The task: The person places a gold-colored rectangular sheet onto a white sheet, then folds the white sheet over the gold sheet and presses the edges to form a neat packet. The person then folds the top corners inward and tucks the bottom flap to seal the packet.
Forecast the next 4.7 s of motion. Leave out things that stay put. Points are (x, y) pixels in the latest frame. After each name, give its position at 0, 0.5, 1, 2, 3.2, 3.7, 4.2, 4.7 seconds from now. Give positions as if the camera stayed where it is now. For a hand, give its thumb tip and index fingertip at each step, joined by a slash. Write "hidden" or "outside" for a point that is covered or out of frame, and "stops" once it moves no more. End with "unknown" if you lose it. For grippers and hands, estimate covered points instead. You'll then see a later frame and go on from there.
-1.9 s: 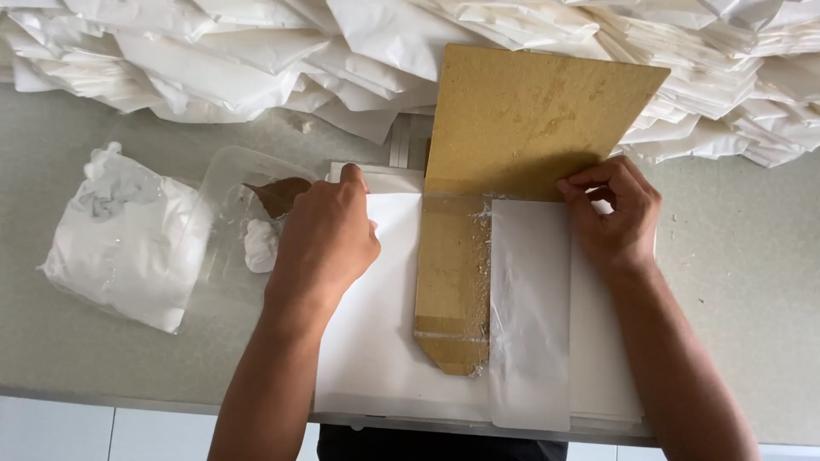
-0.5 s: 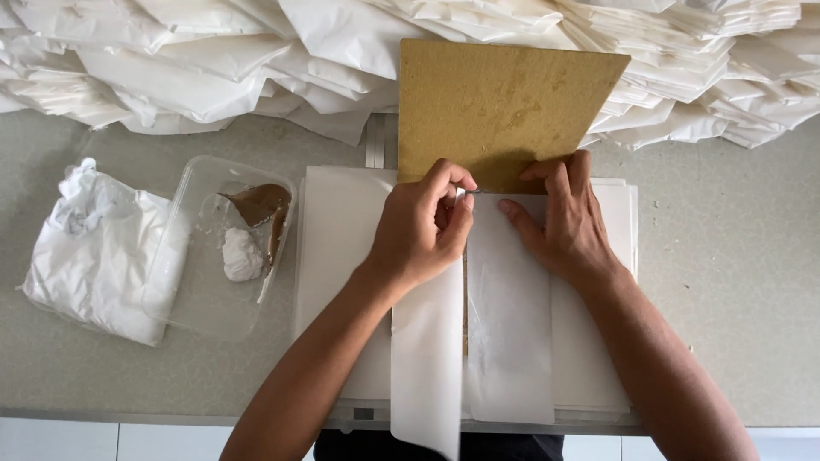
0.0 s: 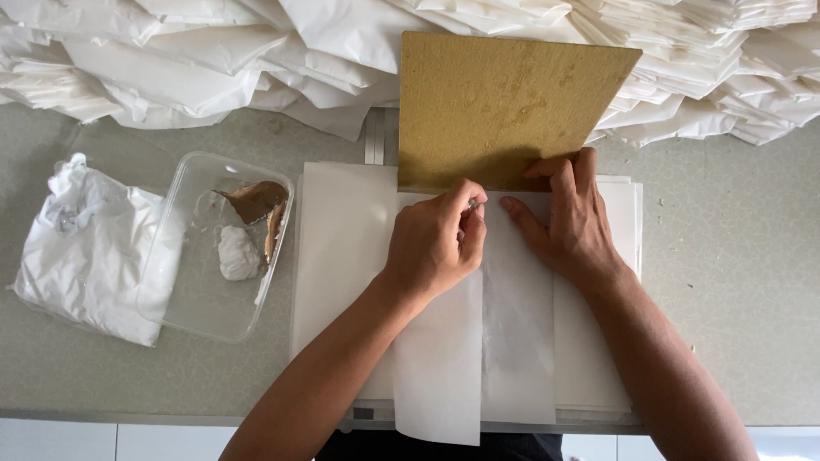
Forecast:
gold hinged cardboard template: (502, 113) (502, 112) (499, 114) (500, 115) (502, 114) (503, 113) (498, 130) (489, 140)
left hand: (477, 213)/(483, 205) (476, 213)/(479, 201) (467, 266)/(474, 266) (435, 205)/(434, 201) (444, 209)/(432, 207) (451, 212)/(445, 211) (432, 190)/(435, 201) (350, 166)/(381, 184)

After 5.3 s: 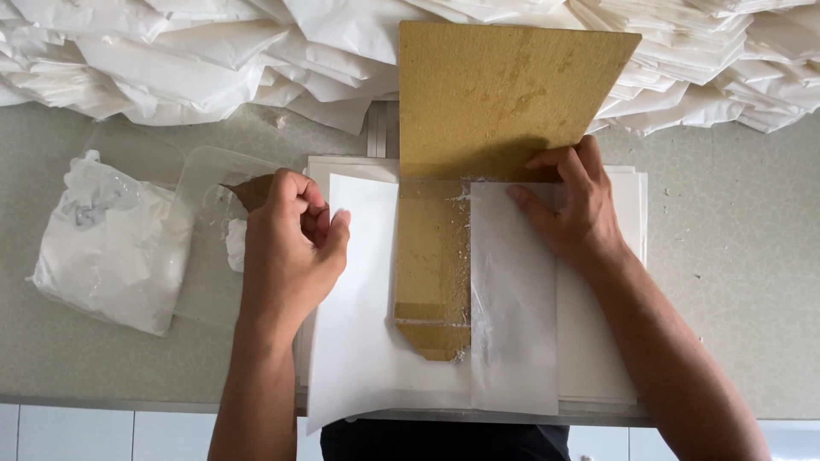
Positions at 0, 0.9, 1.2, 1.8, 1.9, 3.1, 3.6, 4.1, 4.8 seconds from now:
gold hinged cardboard template: (489, 131) (487, 133) (486, 132) (487, 131) (487, 130) (497, 101) (498, 101) (499, 100) (489, 118)
left hand: (340, 218)/(319, 210) (339, 207)/(323, 199) (369, 209)/(351, 199) (354, 214)/(338, 208) (352, 214)/(336, 208) (482, 220)/(479, 217) (483, 219)/(475, 222) (466, 262)/(478, 230) (474, 383)/(486, 350)
right hand: (513, 186)/(533, 165) (535, 179)/(531, 170) (517, 185)/(531, 169) (520, 181)/(533, 167) (522, 180)/(534, 167) (519, 181)/(531, 171) (516, 181)/(530, 170) (518, 182)/(532, 170) (521, 189)/(531, 173)

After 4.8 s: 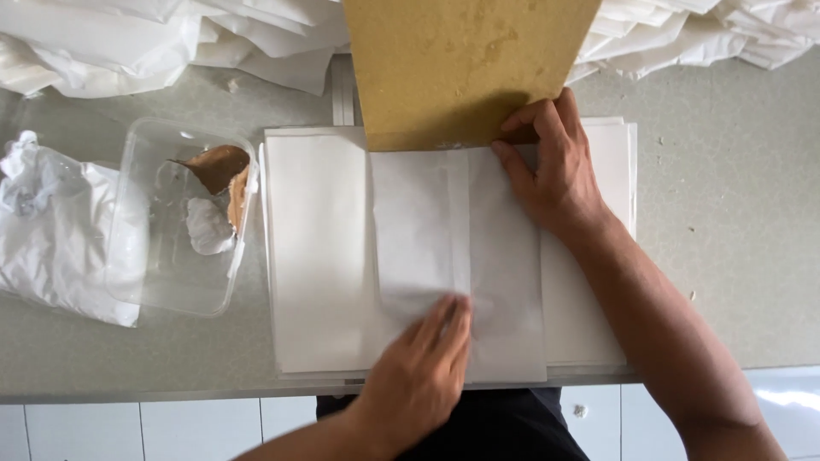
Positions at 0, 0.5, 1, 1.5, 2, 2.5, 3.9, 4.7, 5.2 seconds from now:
gold hinged cardboard template: (464, 67) (462, 71) (468, 48) (474, 48) (479, 45) (471, 47) (466, 57) (471, 65) (483, 80)
left hand: (460, 354)/(472, 320) (474, 336)/(472, 289) (435, 209)/(444, 173) (392, 241)/(382, 219) (401, 188)/(374, 177) (407, 133)/(368, 130) (403, 139)/(369, 138) (407, 142)/(374, 129) (376, 165)/(347, 140)
right hand: (503, 147)/(513, 127) (502, 146)/(514, 127) (493, 143)/(509, 127) (498, 143)/(514, 125) (504, 136)/(519, 126) (551, 147)/(550, 143) (533, 217)/(545, 224) (533, 168)/(555, 136) (516, 122)/(537, 131)

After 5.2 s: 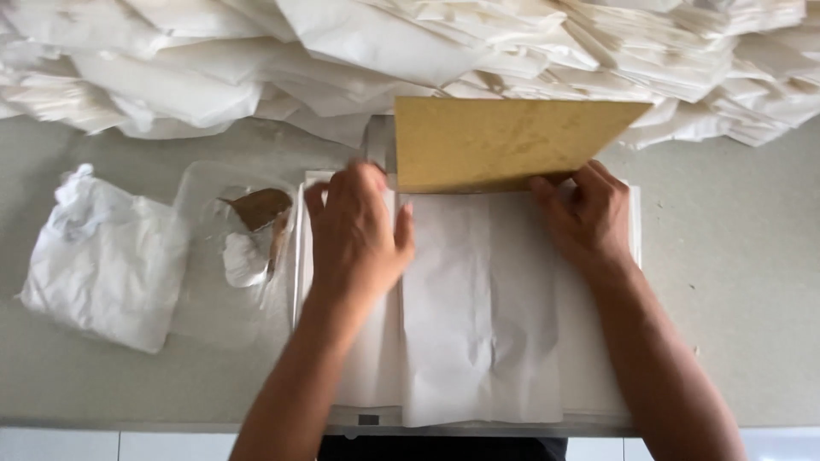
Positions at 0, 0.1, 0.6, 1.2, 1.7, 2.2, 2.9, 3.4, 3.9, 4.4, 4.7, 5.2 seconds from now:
gold hinged cardboard template: (504, 143) (504, 145) (505, 134) (511, 124) (513, 120) (513, 117) stops
white paper sheet: (480, 307) (483, 308) (476, 310) (475, 311) (479, 311) (484, 310) (488, 309) (492, 307) stops
left hand: (406, 213)/(383, 190) (405, 226)/(391, 209) (398, 204)/(392, 200) (399, 208)/(391, 207) (394, 257)/(389, 263) (402, 281)/(392, 281) (411, 222)/(399, 224) (409, 310)/(398, 321) (402, 197)/(400, 203) (409, 329)/(406, 340) (410, 348)/(406, 359) (401, 263)/(400, 268)
right hand: (532, 181)/(550, 190) (534, 181)/(547, 187) (537, 188)/(577, 188) (534, 185)/(579, 182) (534, 184)/(578, 179) (539, 180)/(579, 176) (546, 181)/(581, 181) stops

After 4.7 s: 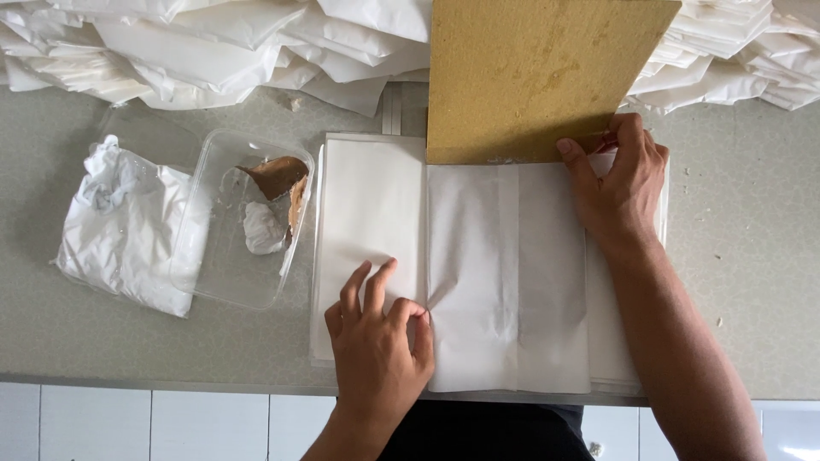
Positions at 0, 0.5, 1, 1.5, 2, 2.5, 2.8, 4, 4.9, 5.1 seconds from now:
gold hinged cardboard template: (536, 77) (533, 77) (520, 83) (501, 111) (479, 224) (479, 225) (480, 220) (502, 287) (478, 295) (479, 297)
white paper sheet: (507, 278) (505, 277) (492, 278) (487, 269) (486, 343) (485, 348) (484, 350) (577, 156) (475, 167) (480, 162)
left hand: (419, 313)/(416, 324) (410, 229)/(410, 235) (436, 184)/(403, 157) (403, 134)/(399, 143) (405, 139)/(401, 180) (416, 144)/(407, 161) (417, 147)/(406, 164) (406, 170)/(392, 188) (419, 170)/(405, 160) (456, 201)/(455, 192)
right hand: (567, 146)/(598, 139) (565, 146)/(597, 142) (551, 146)/(595, 148) (569, 144)/(572, 151) (611, 133)/(569, 153) (547, 146)/(557, 133) (555, 157)/(575, 129) (367, 333)/(393, 315) (382, 342)/(409, 337) (424, 287)/(443, 273)

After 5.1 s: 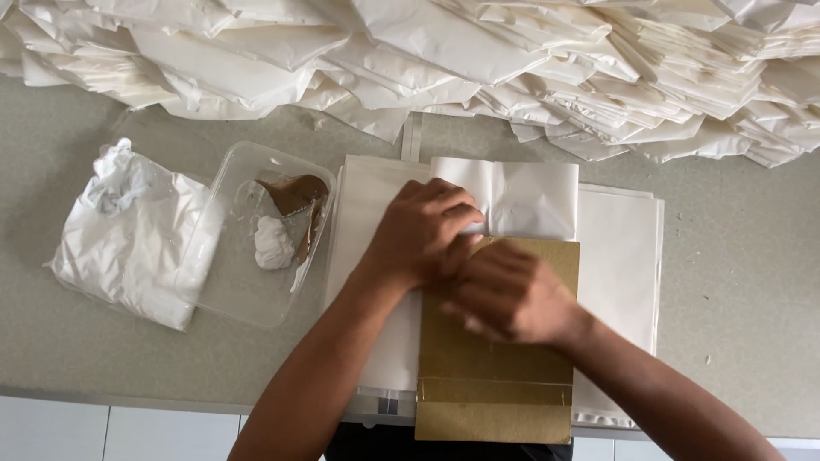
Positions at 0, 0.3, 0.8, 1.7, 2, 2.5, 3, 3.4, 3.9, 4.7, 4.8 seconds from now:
left hand: (480, 232)/(474, 223) (468, 221)/(465, 211) (483, 225)/(486, 227) (540, 264)/(492, 312) (535, 269)/(479, 295) (531, 314)/(477, 300) (519, 288)/(491, 290) (491, 222)/(467, 238) (441, 174)/(457, 194) (527, 279)/(519, 284) (524, 281)/(518, 282)
right hand: (448, 314)/(463, 301) (497, 220)/(504, 227) (564, 213)/(516, 221) (511, 309)/(482, 254) (494, 288)/(477, 245) (474, 293)/(451, 244) (500, 296)/(472, 231) (516, 253)/(517, 212) (507, 212)/(513, 179) (530, 180)/(535, 158) (521, 181)/(525, 163)

